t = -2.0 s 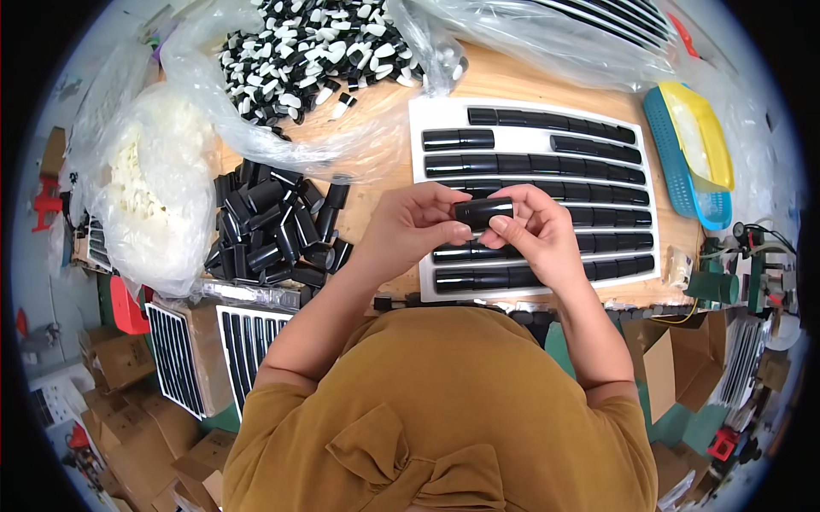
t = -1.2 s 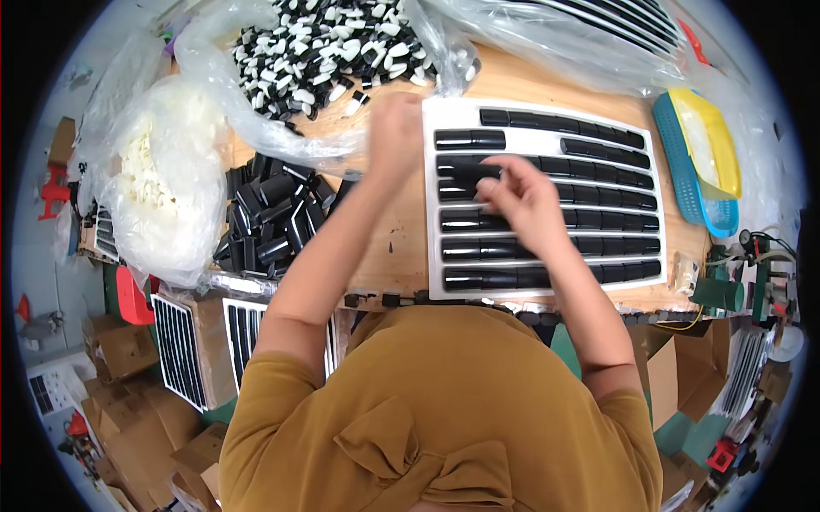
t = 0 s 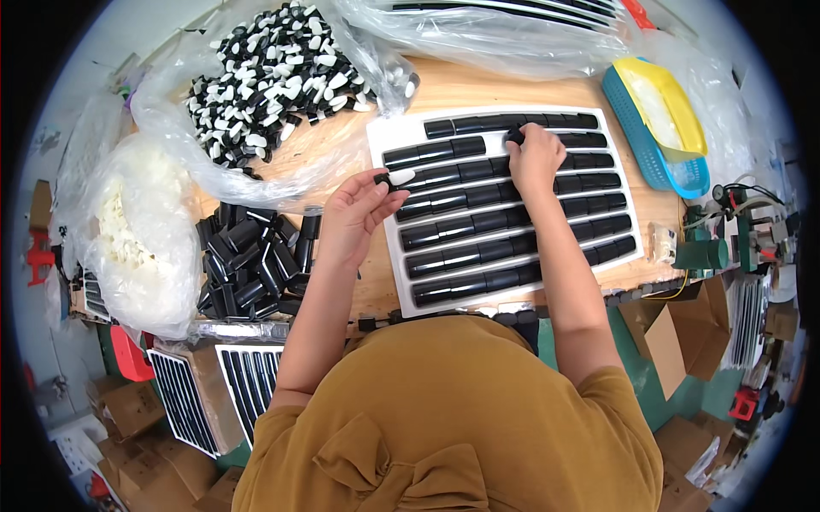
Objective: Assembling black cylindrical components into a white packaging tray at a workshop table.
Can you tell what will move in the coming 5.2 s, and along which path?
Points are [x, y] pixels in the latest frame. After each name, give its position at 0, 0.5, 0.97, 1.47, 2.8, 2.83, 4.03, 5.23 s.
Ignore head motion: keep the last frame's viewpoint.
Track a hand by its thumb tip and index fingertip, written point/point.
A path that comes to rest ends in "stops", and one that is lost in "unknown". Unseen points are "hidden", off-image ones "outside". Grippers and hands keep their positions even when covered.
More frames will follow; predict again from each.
glossy black cap: [515, 134] [464, 193] [457, 214] [451, 229] [411, 238] [416, 223] hidden [495, 142]
glossy black cap: [569, 140] [569, 140] [569, 140] [569, 140] [569, 140] [569, 140] hidden [467, 207]
white brush head with black base: [395, 179] [420, 193] [433, 217] [429, 230] hidden hidden hidden hidden
white brush head with black base: hidden hidden hidden hidden hidden hidden [354, 175] [435, 210]
left hand: [380, 183]/[383, 172] [405, 207]/[406, 188] [425, 229]/[426, 209] [429, 238]/[432, 220] [391, 158]/[392, 147] [366, 147]/[364, 135] [352, 157]/[365, 161] [427, 225]/[427, 197]
right hand: [513, 143]/[525, 132] [473, 205]/[469, 189] [468, 222]/[460, 204] [466, 236]/[459, 219] [425, 252]/[418, 235] [433, 238]/[427, 221] [537, 131]/[546, 127] [477, 211]/[470, 197]

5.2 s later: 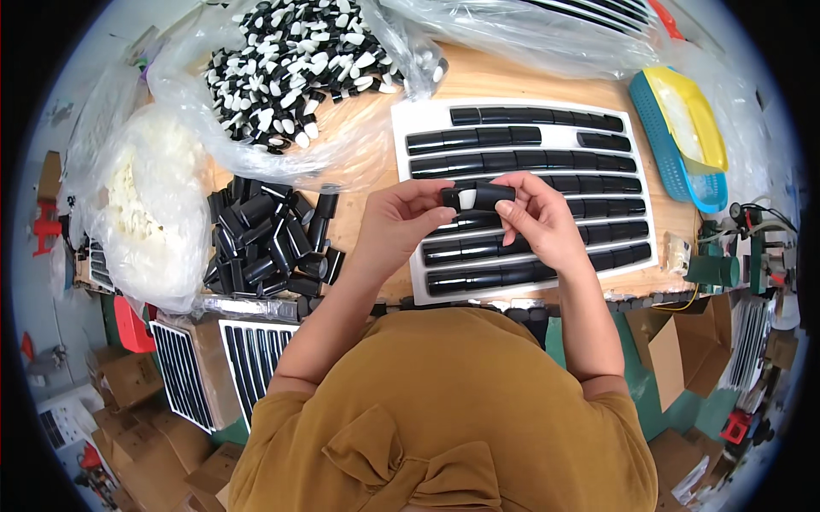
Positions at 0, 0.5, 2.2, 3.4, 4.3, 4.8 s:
glossy black cap: [495, 197] [485, 211] hidden [553, 136] stops
glossy black cap: [588, 140] [588, 140] [589, 139] [490, 165] [472, 211] [560, 135]
white brush head with black base: hidden hidden [404, 160] [435, 180] [443, 211] hidden
left hand: [449, 213]/[451, 184] [454, 225]/[458, 197] [393, 166]/[392, 154] [423, 194]/[424, 171] [447, 221]/[452, 197] [299, 131]/[298, 127]
right hand: [501, 203]/[495, 188] [493, 221]/[485, 200] [586, 140]/[604, 139] [500, 171]/[495, 155] [480, 220]/[473, 201] [566, 143]/[573, 134]

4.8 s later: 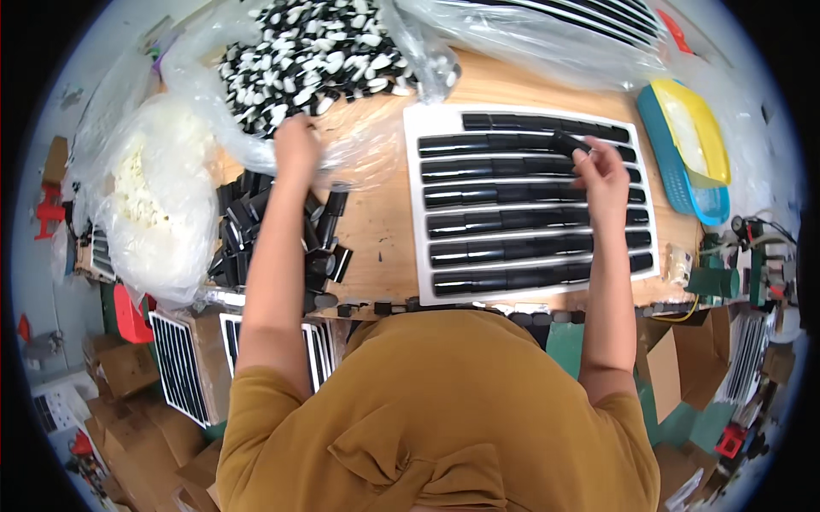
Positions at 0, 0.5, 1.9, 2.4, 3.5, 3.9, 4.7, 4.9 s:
glossy black cap: [570, 145] [603, 152] hidden [586, 148] stops
glossy black cap: hidden hidden [616, 150] [509, 193] [505, 173] [618, 154] [607, 152] [607, 152]
white brush head with black base: hidden [315, 127] [440, 176] [470, 192] hidden hidden hidden hidden
left hand: [314, 127]/[313, 123] [315, 138]/[314, 115] [425, 183]/[426, 168] [453, 204]/[455, 179] [432, 139]/[431, 121] [350, 98]/[353, 87] [387, 154]/[384, 135] [396, 161]/[393, 144]
right hand: [576, 153]/[582, 145] [594, 148]/[602, 144] [607, 147]/[624, 152] [516, 198]/[511, 182] [514, 182]/[512, 167] [622, 156]/[632, 160] [631, 151]/[642, 153] [630, 151]/[640, 154]

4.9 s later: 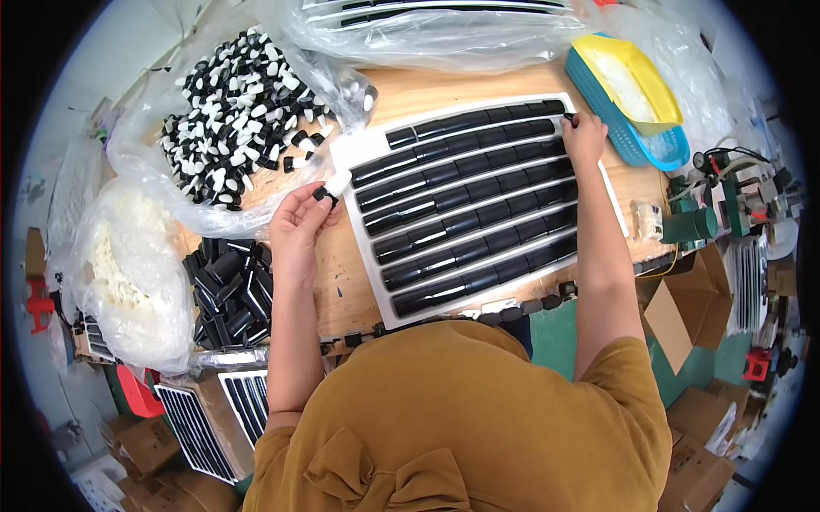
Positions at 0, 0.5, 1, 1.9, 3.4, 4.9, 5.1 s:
glossy black cap: [571, 119] [459, 197] [413, 232] [540, 125] [557, 127] stops
glossy black cap: [401, 138] [401, 138] [401, 138] [401, 138] [398, 138] [378, 223] [377, 222]
white brush head with black base: [332, 189] [388, 204] [394, 234] hidden hidden hidden hidden
white brush head with black base: hidden hidden hidden hidden [327, 196] [363, 229] [361, 228]
left hand: [325, 201]/[320, 185] [374, 221]/[375, 197] [394, 246]/[392, 222] [279, 168]/[280, 155] [327, 213]/[318, 191] [366, 239]/[362, 214] [363, 238]/[361, 215]
right hand: [566, 119]/[578, 118] [470, 198]/[455, 174] [433, 236]/[421, 213] [537, 125]/[541, 115] [399, 135]/[419, 128] [394, 228]/[387, 206] [385, 229]/[381, 209]

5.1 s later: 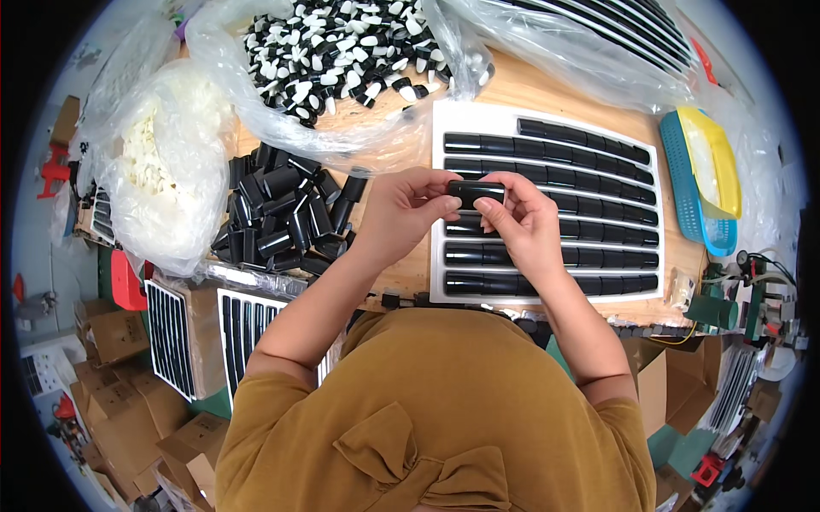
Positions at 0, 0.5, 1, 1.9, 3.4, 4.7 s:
glossy black cap: [480, 195] [499, 122] [462, 119] stops
glossy black cap: [532, 128] hidden hidden [516, 145] [514, 124] [497, 122]
white brush head with black base: hidden hidden [386, 110] [432, 158] hidden hidden
left hand: [453, 204]/[458, 181] [400, 108]/[401, 98] [391, 112]/[380, 100] [419, 165]/[421, 149] [397, 96]/[406, 81] [423, 146]/[423, 132]
right hand: [477, 204]/[479, 183] [502, 122]/[516, 117] [473, 122]/[487, 118] [504, 146]/[507, 127] [522, 123]/[537, 121] [548, 128]/[557, 120]

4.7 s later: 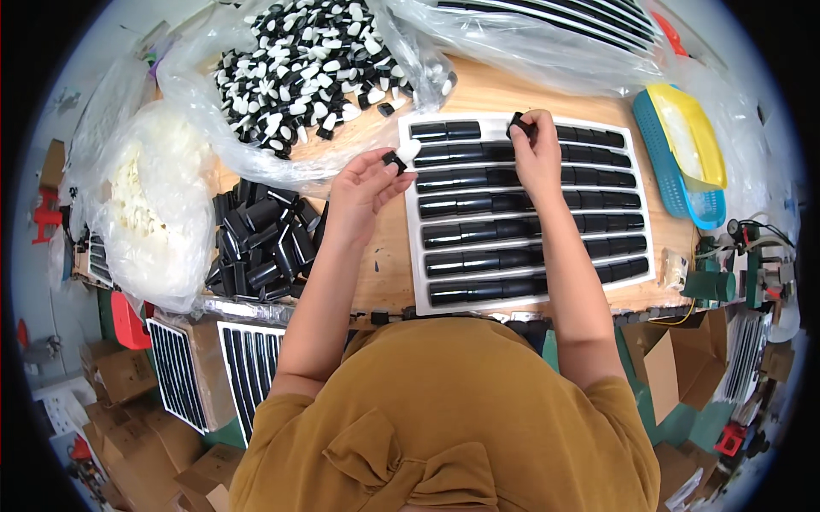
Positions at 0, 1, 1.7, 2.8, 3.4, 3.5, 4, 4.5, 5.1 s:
glossy black cap: [521, 127] [463, 197] [506, 126] [497, 129] stops
glossy black cap: [545, 132] [545, 132] hidden hidden [542, 130] [544, 130] [545, 129] [492, 175] [481, 200]
white brush head with black base: [401, 157] [435, 198] hidden hidden hidden hidden hidden hidden hidden
white brush head with black base: hidden hidden [385, 104] [427, 152] [432, 163] [436, 164] [443, 170] [447, 180] [452, 201]
left hand: [390, 165]/[390, 151] [439, 205]/[443, 182] [391, 108]/[382, 96] [423, 157]/[418, 143] [423, 166]/[425, 155] [425, 167]/[427, 156] [432, 172]/[434, 161] [431, 189]/[434, 172] [455, 211]/[459, 187]
right hand: [514, 128]/[522, 119] [465, 204]/[463, 183] [511, 123]/[527, 122] [526, 129]/[542, 123] [531, 129]/[550, 127] [533, 126]/[551, 125] [536, 130]/[554, 128] [498, 176]/[493, 159] [485, 209]/[483, 187]

